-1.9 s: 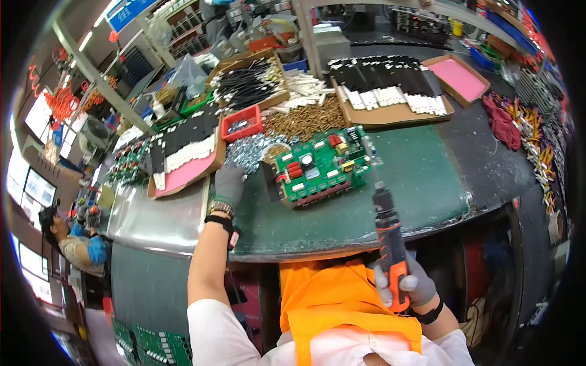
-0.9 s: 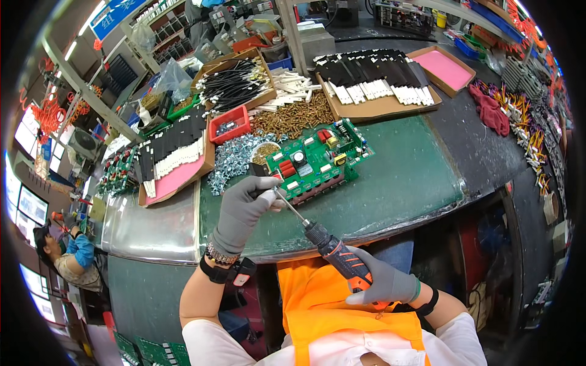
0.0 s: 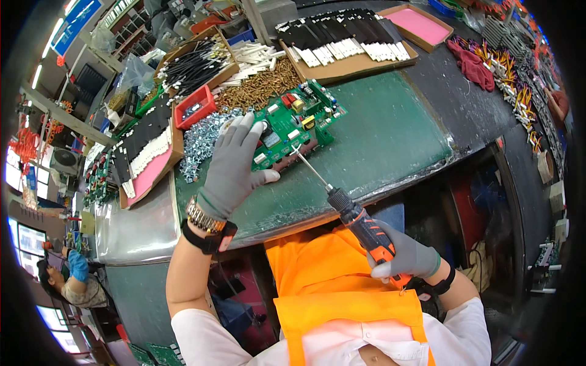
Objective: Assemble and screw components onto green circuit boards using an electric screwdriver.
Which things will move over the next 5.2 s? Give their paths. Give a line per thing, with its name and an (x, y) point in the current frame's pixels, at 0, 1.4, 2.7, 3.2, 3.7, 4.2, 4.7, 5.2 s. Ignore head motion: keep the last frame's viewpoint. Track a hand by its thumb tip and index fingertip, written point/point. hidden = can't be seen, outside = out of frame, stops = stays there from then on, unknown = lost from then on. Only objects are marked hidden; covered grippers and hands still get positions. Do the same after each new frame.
orange and black electric screwdriver: (368, 232) (339, 237) (334, 237) (355, 232) (465, 158) (465, 81) (386, 71) (366, 76)
green circuit board with aluminium heatsink: (291, 128) (294, 125) (292, 127) (292, 126) (288, 165) (306, 173) stops
silver screw with metal clamp: (296, 149) (284, 162) (284, 162) hidden hidden hidden hidden hidden
left hand: (269, 164)/(265, 123) (277, 163)/(268, 122) (274, 164)/(268, 122) (281, 163)/(269, 120) (293, 140)/(285, 141) (326, 172)/(305, 135) (291, 141)/(271, 110) (202, 184)/(202, 184)
right hand: (374, 274)/(363, 226) (345, 274)/(333, 244) (338, 271)/(330, 250) (369, 262)/(349, 233) (456, 203)/(472, 130) (486, 101)/(444, 13) (371, 116)/(348, 43) (345, 137)/(325, 55)

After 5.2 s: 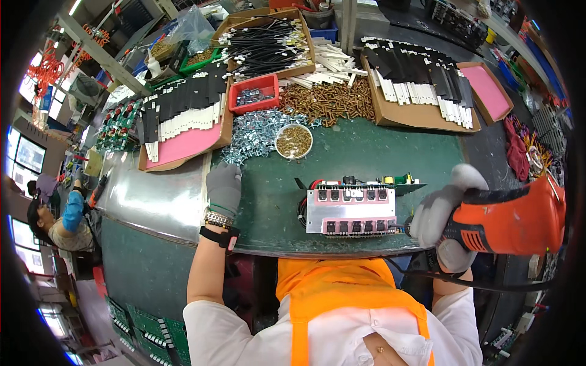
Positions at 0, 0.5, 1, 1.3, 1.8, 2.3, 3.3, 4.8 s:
orange and black electric screwdriver: (476, 222) (512, 221) (511, 225) (512, 189) (492, 154) (493, 154) (469, 146) (471, 194)
silver screw with metal clamp: hidden (349, 197) (359, 205) (369, 199) hidden hidden hidden hidden
left hand: (237, 174)/(237, 175) (345, 200)/(355, 190) (353, 207)/(358, 200) (362, 204)/(367, 194) (367, 227)/(372, 188) (379, 242)/(369, 190) (377, 243)/(369, 192) (252, 149)/(254, 149)
right hand: (441, 260)/(452, 165) (525, 255)/(551, 141) (503, 272)/(549, 168) (501, 213)/(503, 111) (450, 162)/(461, 107) (462, 163)/(462, 98) (433, 200)/(434, 106) (473, 221)/(484, 103)

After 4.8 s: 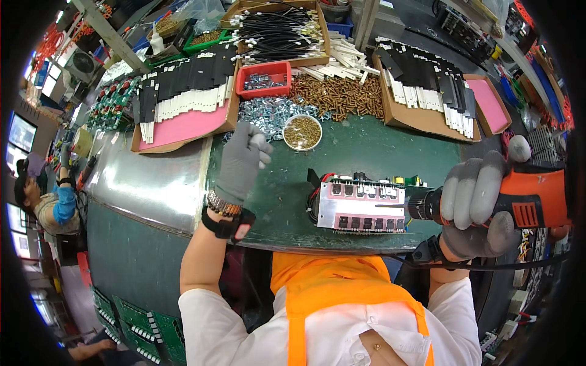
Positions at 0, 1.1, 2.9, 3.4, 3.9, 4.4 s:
orange and black electric screwdriver: (499, 199) (495, 186) (451, 138) (443, 144) (441, 141) (455, 161)
green circuit board with aluminium heatsink: (362, 204) (362, 204) (352, 207) (350, 207) (355, 204) (355, 204)
silver screw with metal clamp: hidden (334, 199) (340, 178) (340, 178) (341, 187) (341, 187)
left hand: (260, 138)/(262, 138) (332, 193)/(337, 190) (333, 240)/(336, 189) (330, 239)/(335, 189) (301, 170)/(300, 143) (305, 171)/(316, 169)
right hand: (500, 222)/(514, 123) (481, 207)/(493, 85) (383, 193)/(390, 88) (382, 198)/(389, 105) (362, 171)/(378, 96) (374, 195)/(392, 107)

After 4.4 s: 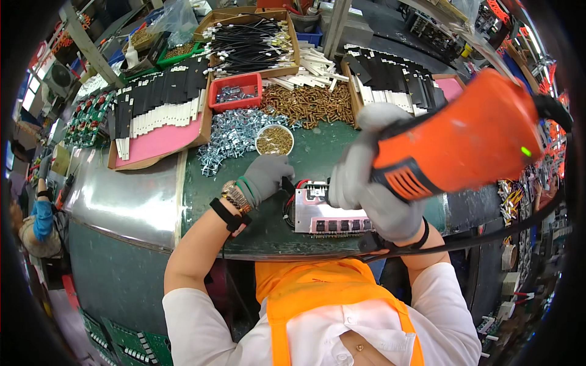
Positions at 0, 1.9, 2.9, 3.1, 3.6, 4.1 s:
orange and black electric screwdriver: (426, 156) (457, 222) (433, 235) (425, 233) (422, 221) (431, 207)
left hand: (281, 179)/(292, 176) (315, 249)/(329, 229) (325, 248)/(329, 237) (327, 248)/(331, 238) (326, 251)/(332, 240) (223, 171)/(217, 168)
right hand: (351, 195)/(363, 111) (404, 246)/(419, 156) (370, 286)/(388, 188) (367, 286)/(364, 199) (359, 263)/(375, 197) (361, 241)/(378, 171)

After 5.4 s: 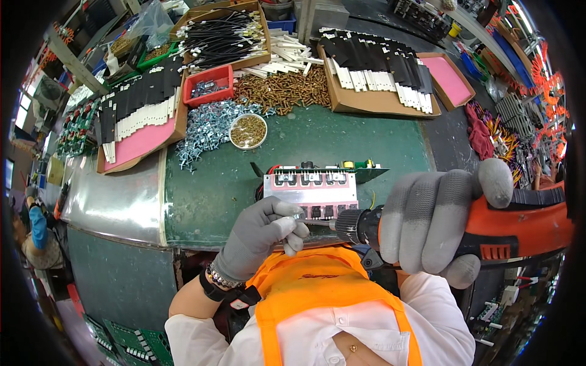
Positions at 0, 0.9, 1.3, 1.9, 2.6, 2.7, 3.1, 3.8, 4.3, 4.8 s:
orange and black electric screwdriver: (472, 224) (467, 199) (457, 219) (438, 233) (416, 195) (419, 197) (441, 202) (486, 243) (487, 219) (476, 205)
silver screw with metal clamp: (298, 217) (322, 217) (326, 214) (324, 214) hidden hidden hidden hidden hidden hidden
silver screw with metal clamp: hidden hidden hidden hidden hidden hidden hidden (312, 218) (334, 218) (359, 216)
left hand: (289, 221)/(295, 211) (320, 228)/(324, 216) (315, 243)/(328, 223) (325, 239)/(327, 225) (270, 203)/(274, 192) (217, 171)/(219, 166) (193, 160)/(194, 158) (301, 221)/(308, 216) (336, 233)/(340, 219) (341, 239)/(348, 221)
right hand: (458, 293)/(505, 191) (430, 240)/(436, 127) (406, 267)/(405, 156) (382, 294)/(363, 212) (365, 237)/(365, 158) (361, 239)/(371, 160) (420, 283)/(450, 159) (464, 300)/(517, 203) (448, 285)/(485, 168) (426, 224)/(441, 143)

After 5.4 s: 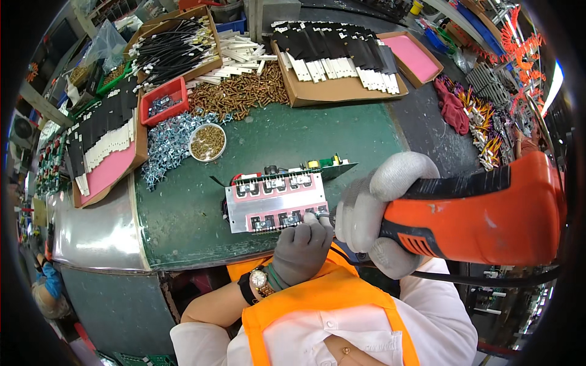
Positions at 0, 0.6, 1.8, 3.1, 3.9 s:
orange and black electric screwdriver: (444, 218) (431, 191) (488, 142) (466, 119) (469, 121)
left hand: (320, 234)/(321, 223) (324, 235)/(326, 226) (249, 115)/(253, 106) (244, 65)/(246, 58) (279, 137)/(291, 133)
right hand: (368, 260)/(391, 178) (372, 240)/(379, 161) (472, 176)/(478, 86) (485, 127)/(479, 83) (481, 145)/(472, 71)

